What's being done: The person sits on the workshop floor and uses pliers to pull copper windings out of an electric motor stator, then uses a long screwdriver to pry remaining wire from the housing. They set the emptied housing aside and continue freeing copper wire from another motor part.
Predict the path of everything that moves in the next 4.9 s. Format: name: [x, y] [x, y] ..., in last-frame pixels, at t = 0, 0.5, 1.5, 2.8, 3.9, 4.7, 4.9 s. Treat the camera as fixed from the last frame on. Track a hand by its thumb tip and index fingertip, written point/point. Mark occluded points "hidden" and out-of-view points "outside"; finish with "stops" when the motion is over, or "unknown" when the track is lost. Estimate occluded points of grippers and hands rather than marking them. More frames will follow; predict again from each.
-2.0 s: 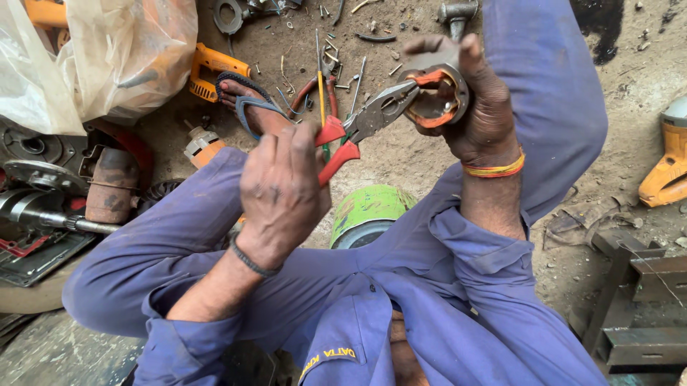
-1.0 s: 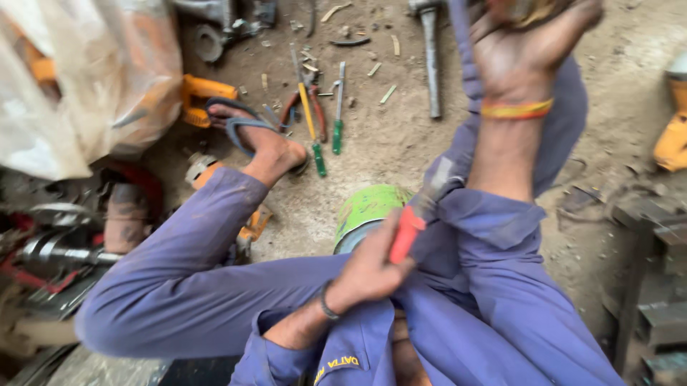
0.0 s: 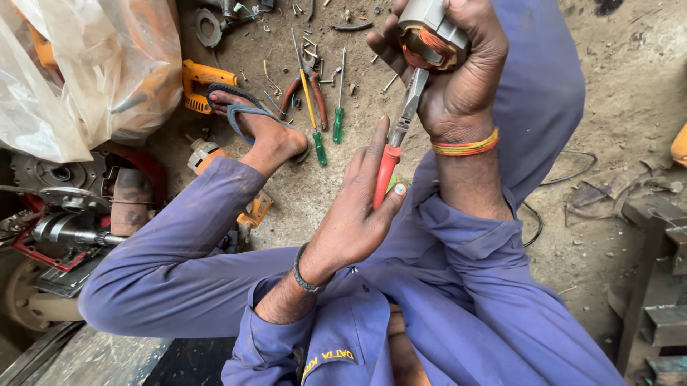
motor stator with copper windings: [435, 32] [431, 29] hidden outside hidden [478, 4] [475, 9]
red-handled combination pliers: [395, 145] [393, 146] [365, 226] [387, 204] [399, 227] [417, 131] [420, 128]
left hand: [402, 195]/[378, 117] [401, 192]/[376, 121] [374, 264]/[375, 243] [398, 239]/[392, 223] [413, 246]/[410, 228] [428, 175]/[421, 139] [432, 173]/[422, 138]
right hand: [469, 3]/outside [457, 11]/outside unknown

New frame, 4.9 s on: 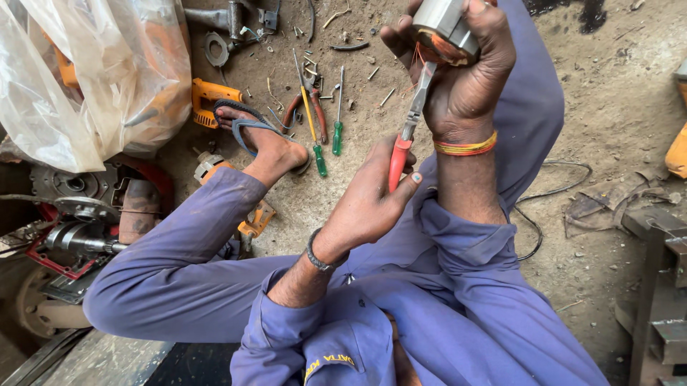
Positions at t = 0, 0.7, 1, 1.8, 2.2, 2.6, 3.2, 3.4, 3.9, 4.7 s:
motor stator with copper windings: [447, 29] [428, 37] [441, 33] outside [467, 13] [445, 28] [417, 52] [400, 49] [385, 87] outside
red-handled combination pliers: [406, 137] [400, 142] [400, 133] [370, 181] [392, 171] [396, 139] [373, 148] [357, 168] [339, 170] [361, 231]
left hand: [417, 179]/[408, 147] [414, 178]/[403, 157] [408, 162]/[394, 140] [372, 203]/[366, 188] [398, 203]/[384, 173] [405, 166]/[393, 134] [394, 170]/[389, 177] [376, 201]/[375, 197] [347, 194]/[343, 184] [360, 237]/[353, 217]
right hand: [483, 8]/outside [447, 33]/[435, 1] [477, 15]/[430, 4] outside outside [481, 8]/outside [455, 35]/[378, 1] [448, 29]/[354, 42] [408, 78]/[350, 72] outside

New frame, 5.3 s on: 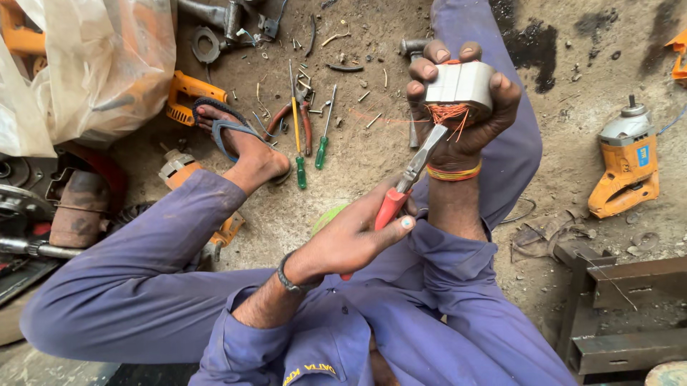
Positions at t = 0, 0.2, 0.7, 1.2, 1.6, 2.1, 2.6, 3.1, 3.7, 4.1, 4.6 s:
motor stator with copper windings: [458, 93] [460, 90] [461, 99] [415, 139] [339, 149] [364, 96] [431, 90] [438, 71] [471, 81] [477, 84] [480, 83]
red-handled combination pliers: [399, 193] [401, 187] [372, 190] [313, 151] [297, 146] [294, 135] [373, 151] stops
long yellow-shafted screwdriver: [296, 125] [296, 125] [296, 125] [296, 125] [296, 125] [296, 125] [295, 121] [346, 110] [388, 159] [401, 166] [386, 176]
left hand: [409, 227]/[412, 197] [418, 215]/[421, 203] [398, 213]/[403, 200] [330, 174]/[339, 144] [324, 162]/[318, 128] [299, 141]/[283, 132] [315, 122]/[296, 119] [340, 141]/[336, 154] [375, 191]/[365, 200] [393, 196]/[385, 207] [376, 210]/[370, 225]
right hand: [507, 83]/[467, 65] [503, 85]/[471, 63] [461, 119]/[471, 76] [352, 180]/[486, 79] [419, 127]/[370, 68] [379, 65]/[354, 59] [462, 60]/[421, 61] [487, 44]/[430, 49] [522, 52]/[482, 52] [514, 59]/[493, 56] [535, 55]/[493, 56]

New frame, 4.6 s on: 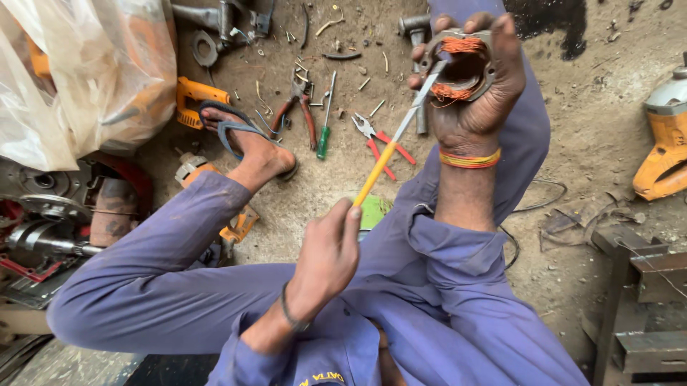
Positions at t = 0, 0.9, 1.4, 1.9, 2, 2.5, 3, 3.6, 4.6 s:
motor stator with copper windings: [458, 65] [464, 80] [450, 85] [442, 84] [441, 83] [445, 82] [439, 68] [428, 80] [419, 74]
long yellow-shafted screwdriver: [376, 172] [368, 185] [343, 189] [380, 178] [381, 176] [356, 171] [369, 160] [349, 211] [350, 199]
left hand: [358, 210]/[353, 225] [349, 227]/[342, 246] [333, 222]/[334, 256] [359, 219]/[353, 241] [360, 216]/[354, 238] [325, 214]/[326, 225] [353, 195]/[350, 214] [328, 238]/[320, 254] [332, 231]/[328, 245]
right hand: [519, 26]/[471, 32] [512, 58]/outside [490, 49]/outside [486, 41]/outside [478, 45]/outside [484, 31]/[437, 9] [496, 25]/[431, 31] [467, 40]/[426, 24] [477, 38]/[423, 46]

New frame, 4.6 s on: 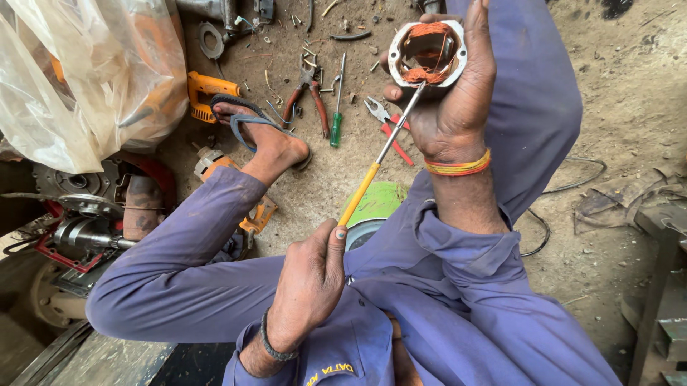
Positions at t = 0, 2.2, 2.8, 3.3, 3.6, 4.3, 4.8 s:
motor stator with copper windings: [427, 56] [456, 35] [452, 32] [452, 30] [448, 27] [430, 57] [402, 97]
long yellow-shafted screwdriver: [360, 193] [376, 186] [365, 150] [374, 161] [375, 161] [412, 119] [379, 129]
left hand: [341, 228]/[338, 241] [370, 211]/[352, 249] [359, 184]/[357, 211] [367, 195]/[368, 215] [352, 190]/[360, 219] [401, 151]/[402, 180] [375, 125]/[359, 109]
right hand: [494, 9]/[431, 23] outside/[483, 0] outside outside/[470, 5] outside/[469, 4] [491, 13]/[440, 19] [426, 45]/[396, 58]

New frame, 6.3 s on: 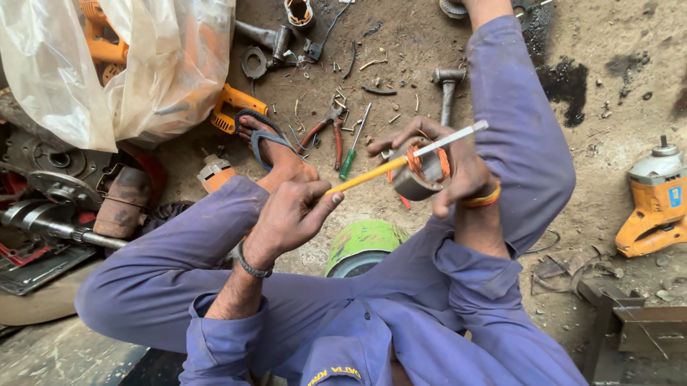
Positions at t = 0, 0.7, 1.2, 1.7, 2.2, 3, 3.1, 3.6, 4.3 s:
motor stator with copper windings: [422, 169] [391, 135] [386, 167] [392, 151] [377, 145] [397, 177] [403, 196] [377, 179] [389, 111]
long yellow-shafted screwdriver: [370, 175] [341, 159] [331, 172] [334, 174] [345, 176] [355, 190] [355, 208] [329, 191] [401, 155]
left hand: [338, 197]/[327, 207] [328, 191]/[318, 206] [293, 202]/[294, 190] [301, 220]/[291, 216] [325, 231]/[314, 231] [302, 233]/[296, 229] [296, 246]/[289, 240] [271, 228]/[269, 215] [411, 217]/[418, 224]
right hand: [442, 217]/[398, 144] [369, 157]/[393, 93] [379, 211]/[372, 143] [366, 170]/[383, 127] [350, 151]/[378, 120] [385, 207]/[378, 124] [411, 249]/[377, 176] [351, 196]/[363, 149] [362, 107]/[401, 85]

